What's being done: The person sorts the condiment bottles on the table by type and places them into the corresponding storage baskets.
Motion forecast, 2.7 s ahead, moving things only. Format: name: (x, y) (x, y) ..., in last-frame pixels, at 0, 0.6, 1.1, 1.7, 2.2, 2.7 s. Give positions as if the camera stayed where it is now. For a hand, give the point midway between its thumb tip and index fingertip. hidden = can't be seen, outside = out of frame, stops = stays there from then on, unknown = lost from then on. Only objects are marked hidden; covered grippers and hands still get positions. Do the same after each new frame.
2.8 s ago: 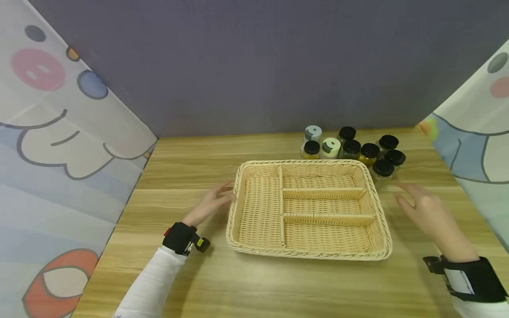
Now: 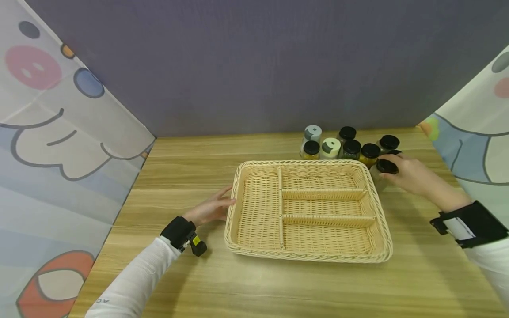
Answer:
black-lidded jar of pale brown spice: (383, 172) (386, 166) (386, 159) (373, 153) (354, 153) (333, 155)
right hand: (386, 166) (392, 156) (395, 146) (380, 141) (359, 143) (335, 148)

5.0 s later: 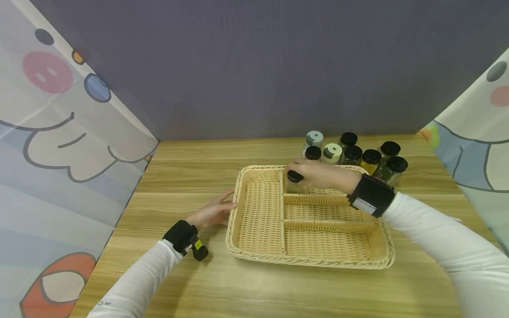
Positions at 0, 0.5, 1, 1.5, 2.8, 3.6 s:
right hand: (294, 181) (292, 183) (293, 184) (293, 184) (291, 169) (301, 151)

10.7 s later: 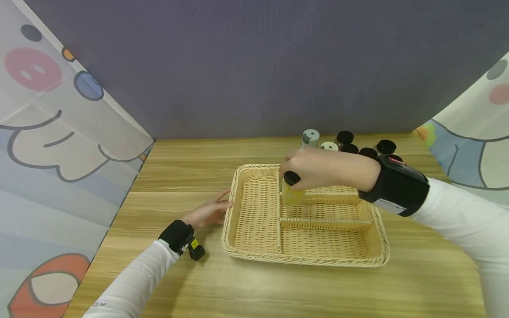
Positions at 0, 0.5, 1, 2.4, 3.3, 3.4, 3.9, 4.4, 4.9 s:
black-lidded jar of yellow spice: (293, 188) (290, 197) (289, 203) stops
right hand: (288, 186) (287, 195) (285, 201) (285, 209) stops

